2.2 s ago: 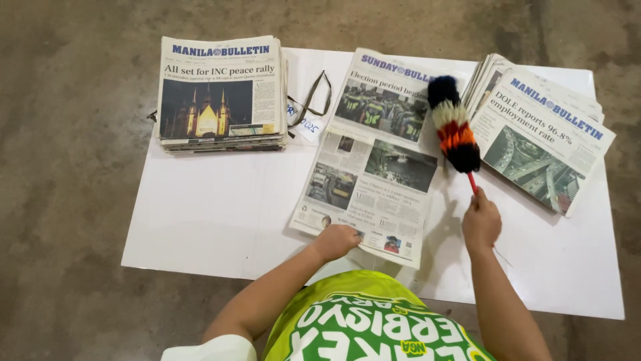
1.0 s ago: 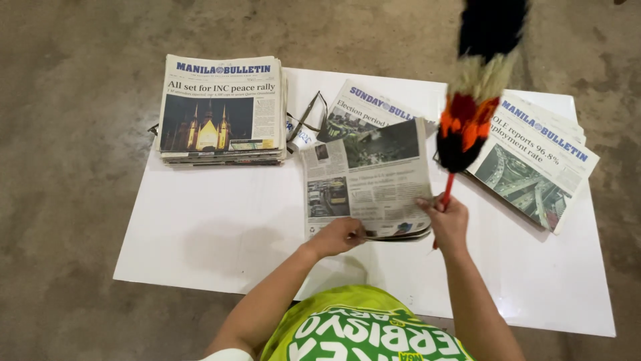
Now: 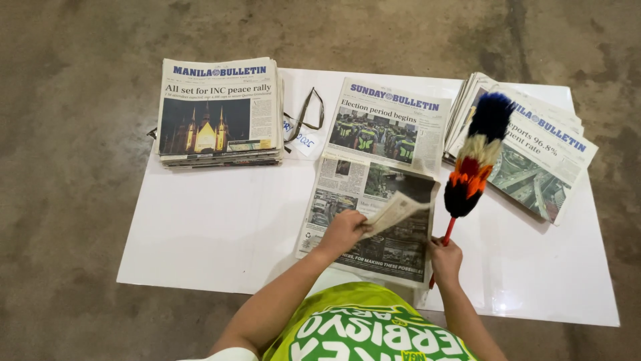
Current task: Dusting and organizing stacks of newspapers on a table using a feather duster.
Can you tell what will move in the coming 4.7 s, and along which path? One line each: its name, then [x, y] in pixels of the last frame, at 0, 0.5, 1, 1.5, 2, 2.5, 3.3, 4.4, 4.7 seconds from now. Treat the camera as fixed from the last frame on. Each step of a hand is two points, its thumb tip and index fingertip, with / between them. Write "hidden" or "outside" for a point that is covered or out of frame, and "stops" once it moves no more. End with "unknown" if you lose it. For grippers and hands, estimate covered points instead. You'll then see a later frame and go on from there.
multicolored feather duster with red handle: [471, 174] [524, 176] [569, 197] [598, 150] [544, 106] [488, 143] [360, 134] [499, 175] [493, 179]
Sunday Bulletin newspaper: [380, 175] [338, 179] [335, 187] [324, 180] [332, 159] [340, 171] [351, 177] [356, 172] [358, 174]
left hand: [370, 229]/[365, 227] [247, 209]/[240, 205] [247, 267]/[247, 260] [246, 261]/[249, 258] [234, 242]/[245, 247] [256, 216]/[240, 206] [247, 204]/[245, 205] [258, 198]/[253, 198] [258, 202]/[243, 190]
right hand: [427, 241]/[430, 244] [460, 224]/[469, 236] [486, 207]/[486, 222] [466, 161]/[485, 187] [476, 174]/[480, 179] [448, 209]/[458, 209] [384, 200]/[375, 201] [463, 238]/[470, 246] [448, 232]/[474, 238]

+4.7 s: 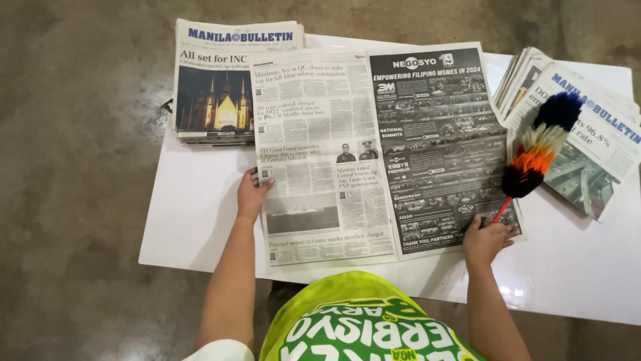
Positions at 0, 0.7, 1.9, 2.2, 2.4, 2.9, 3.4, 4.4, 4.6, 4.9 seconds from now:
multicolored feather duster with red handle: [532, 161] [543, 146] [323, 140] [411, 118] [367, 133] [306, 160] [444, 131] [476, 177] [556, 171] [494, 149]
Sunday Bulletin newspaper: [381, 153] [375, 150] [360, 167] [371, 162] [366, 162] [368, 158] [364, 160] [357, 151] stops
left hand: [276, 181]/[260, 168] [269, 177]/[257, 171] [292, 170]/[257, 149] [276, 166]/[269, 166] [294, 180]/[285, 172] [272, 182]/[257, 173] [257, 179]/[235, 165] [249, 172]/[241, 171] stops
right hand: [476, 217]/[503, 223] [477, 222]/[493, 223] [329, 232]/[328, 231] [397, 197]/[384, 204] [369, 214]/[368, 205] [364, 229]/[349, 210] [442, 217]/[438, 202] [480, 256]/[479, 251] [501, 236]/[492, 245] [454, 225]/[478, 226]

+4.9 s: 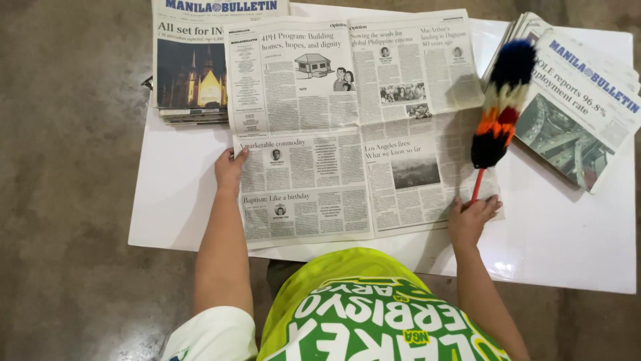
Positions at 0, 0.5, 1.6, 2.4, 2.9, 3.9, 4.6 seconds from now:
multicolored feather duster with red handle: [498, 122] [519, 116] [466, 121] [389, 68] [483, 85] [489, 117] [521, 85]
Sunday Bulletin newspaper: [362, 128] [356, 129] [346, 129] [349, 125] [351, 124] [349, 125] [355, 122]
left hand: [247, 150]/[242, 150] [244, 153]/[237, 152] [242, 162]/[231, 156] [236, 164]/[218, 149] [239, 170]/[221, 150] [237, 170]/[221, 153] [247, 151]/[221, 136]
right hand: [457, 200]/[480, 200] [455, 205]/[494, 189] [442, 204]/[430, 202] [407, 153]/[407, 126] [467, 164]/[473, 143] [452, 200]/[465, 201] [466, 175]/[473, 181]

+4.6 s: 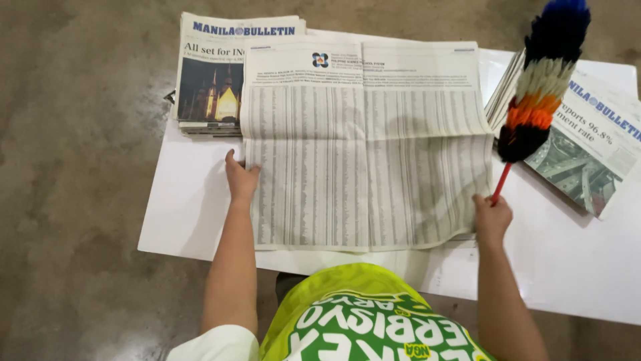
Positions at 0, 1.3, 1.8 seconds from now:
multicolored feather duster with red handle: [533, 112] [614, 129] [319, 180]
left hand: [257, 167]/[231, 151] [252, 155]/[249, 162] [244, 179]/[239, 179]
right hand: [475, 199]/[483, 205] [512, 195]/[515, 214] [376, 234]/[382, 236]

